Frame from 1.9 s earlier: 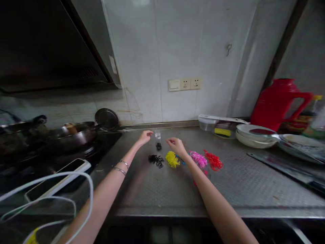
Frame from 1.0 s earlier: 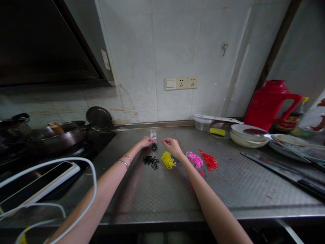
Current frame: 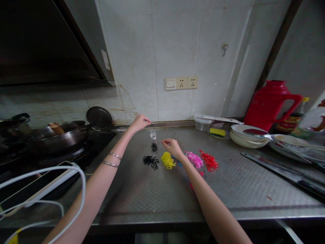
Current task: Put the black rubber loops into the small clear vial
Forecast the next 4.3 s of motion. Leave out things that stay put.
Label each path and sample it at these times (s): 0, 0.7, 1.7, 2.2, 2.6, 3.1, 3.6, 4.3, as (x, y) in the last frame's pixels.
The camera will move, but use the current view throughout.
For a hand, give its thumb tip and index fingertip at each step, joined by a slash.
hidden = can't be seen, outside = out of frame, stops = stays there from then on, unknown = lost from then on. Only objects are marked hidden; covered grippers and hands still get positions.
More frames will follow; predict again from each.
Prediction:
bunch of black rubber loops: hidden hidden (147, 158) (147, 155) (146, 150) (147, 127) (152, 127) hidden
left hand: (151, 123)/(151, 123) (150, 129)/(151, 128) (146, 162)/(146, 159) (146, 157)/(144, 158) (146, 151)/(143, 155) (147, 129)/(145, 132) (152, 128)/(150, 131) (152, 130)/(152, 130)
right hand: (163, 142)/(161, 144) (163, 146)/(160, 144) (157, 153)/(156, 150) (158, 153)/(156, 151) stops

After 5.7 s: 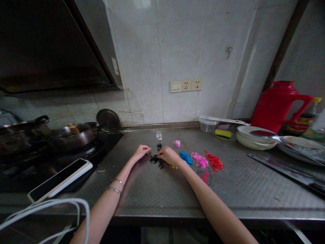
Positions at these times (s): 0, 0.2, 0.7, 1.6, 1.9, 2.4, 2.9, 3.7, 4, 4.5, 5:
bunch of black rubber loops: (158, 157) (159, 153) (161, 132) hidden hidden hidden hidden hidden hidden hidden hidden
bunch of black rubber loops: hidden hidden hidden (155, 159) (155, 158) (154, 156) (152, 131) hidden hidden hidden hidden
left hand: (151, 149)/(151, 151) (151, 149)/(151, 151) (151, 150)/(152, 152) (154, 162)/(154, 159) (154, 159)/(155, 159) (153, 155)/(155, 156) (150, 132)/(151, 132) (153, 135)/(154, 136) (149, 161)/(150, 157) (152, 163)/(153, 162) (149, 158)/(151, 159)
right hand: (159, 156)/(158, 157) (159, 153)/(158, 153) (163, 131)/(162, 132) (168, 138)/(167, 139) (170, 141)/(168, 142) (170, 144)/(169, 145) (170, 144)/(169, 145) (168, 147)/(166, 146) (161, 158)/(157, 153) (158, 161)/(156, 159) (158, 161)/(156, 160)

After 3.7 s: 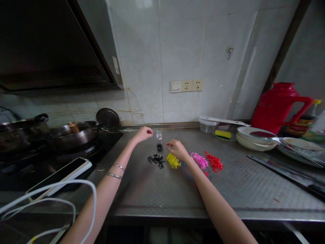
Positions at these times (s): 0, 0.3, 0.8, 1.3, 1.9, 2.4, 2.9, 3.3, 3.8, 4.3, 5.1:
bunch of black rubber loops: hidden hidden (153, 159) (151, 157) (156, 129) (159, 130) hidden hidden hidden hidden hidden
bunch of black rubber loops: hidden hidden hidden hidden hidden hidden hidden (155, 158) (155, 157) (157, 139) (158, 130)
left hand: (153, 135)/(153, 135) (149, 161)/(150, 156) (152, 162)/(153, 161) (148, 158)/(150, 159) (156, 129)/(157, 130) (157, 130)/(159, 131) (160, 128)/(161, 129) (150, 132)/(151, 135) (150, 141)/(151, 144) stops
right hand: (168, 147)/(165, 145) (161, 158)/(157, 153) (158, 161)/(156, 159) (157, 161)/(155, 159) (157, 160)/(155, 159) (157, 161)/(155, 159) (157, 161)/(155, 159) (157, 161)/(155, 159) (157, 158)/(155, 157) (159, 140)/(159, 139) (160, 130)/(158, 130)

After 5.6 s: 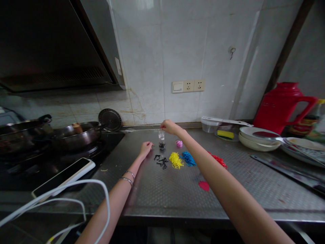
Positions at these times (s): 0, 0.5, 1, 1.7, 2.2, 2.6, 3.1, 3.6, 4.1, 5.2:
bunch of black rubber loops: hidden (157, 157) (157, 157) (159, 158) (159, 159) (159, 130) (161, 126) (161, 130) hidden hidden
left hand: (152, 144)/(154, 146) (152, 144)/(154, 146) (155, 147)/(156, 149) (160, 161)/(160, 158) (157, 159)/(158, 161) (159, 132)/(159, 133) (163, 127)/(161, 127) (162, 130)/(161, 130) (160, 130)/(160, 130) (155, 143)/(154, 147)
right hand: (163, 129)/(160, 129) (175, 142)/(172, 142) (177, 147)/(176, 148) (178, 149)/(176, 150) (177, 149)/(176, 151) (177, 150)/(176, 151) (176, 150)/(175, 151) (176, 151)/(175, 151) (175, 151)/(174, 151) (166, 161)/(163, 161)

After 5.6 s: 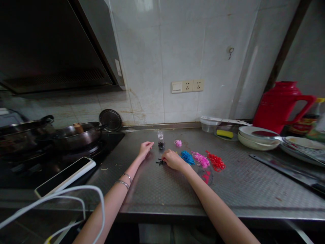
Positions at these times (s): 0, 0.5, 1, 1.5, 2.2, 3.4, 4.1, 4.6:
bunch of black rubber loops: (162, 159) (163, 140) (161, 127) (160, 128) hidden hidden hidden hidden
bunch of black rubber loops: hidden (160, 162) (160, 162) (160, 162) (160, 162) (163, 162) (156, 144) (158, 128)
left hand: (154, 143)/(153, 146) (154, 142)/(153, 146) (154, 142)/(152, 147) (152, 141)/(153, 145) (152, 142)/(153, 146) (161, 163)/(161, 163) (156, 144)/(158, 145) (156, 127)/(157, 128)
right hand: (165, 159)/(162, 161) (165, 141)/(162, 138) (162, 126)/(160, 124) (162, 128)/(159, 127) (164, 128)/(162, 126) (177, 141)/(174, 139) stops

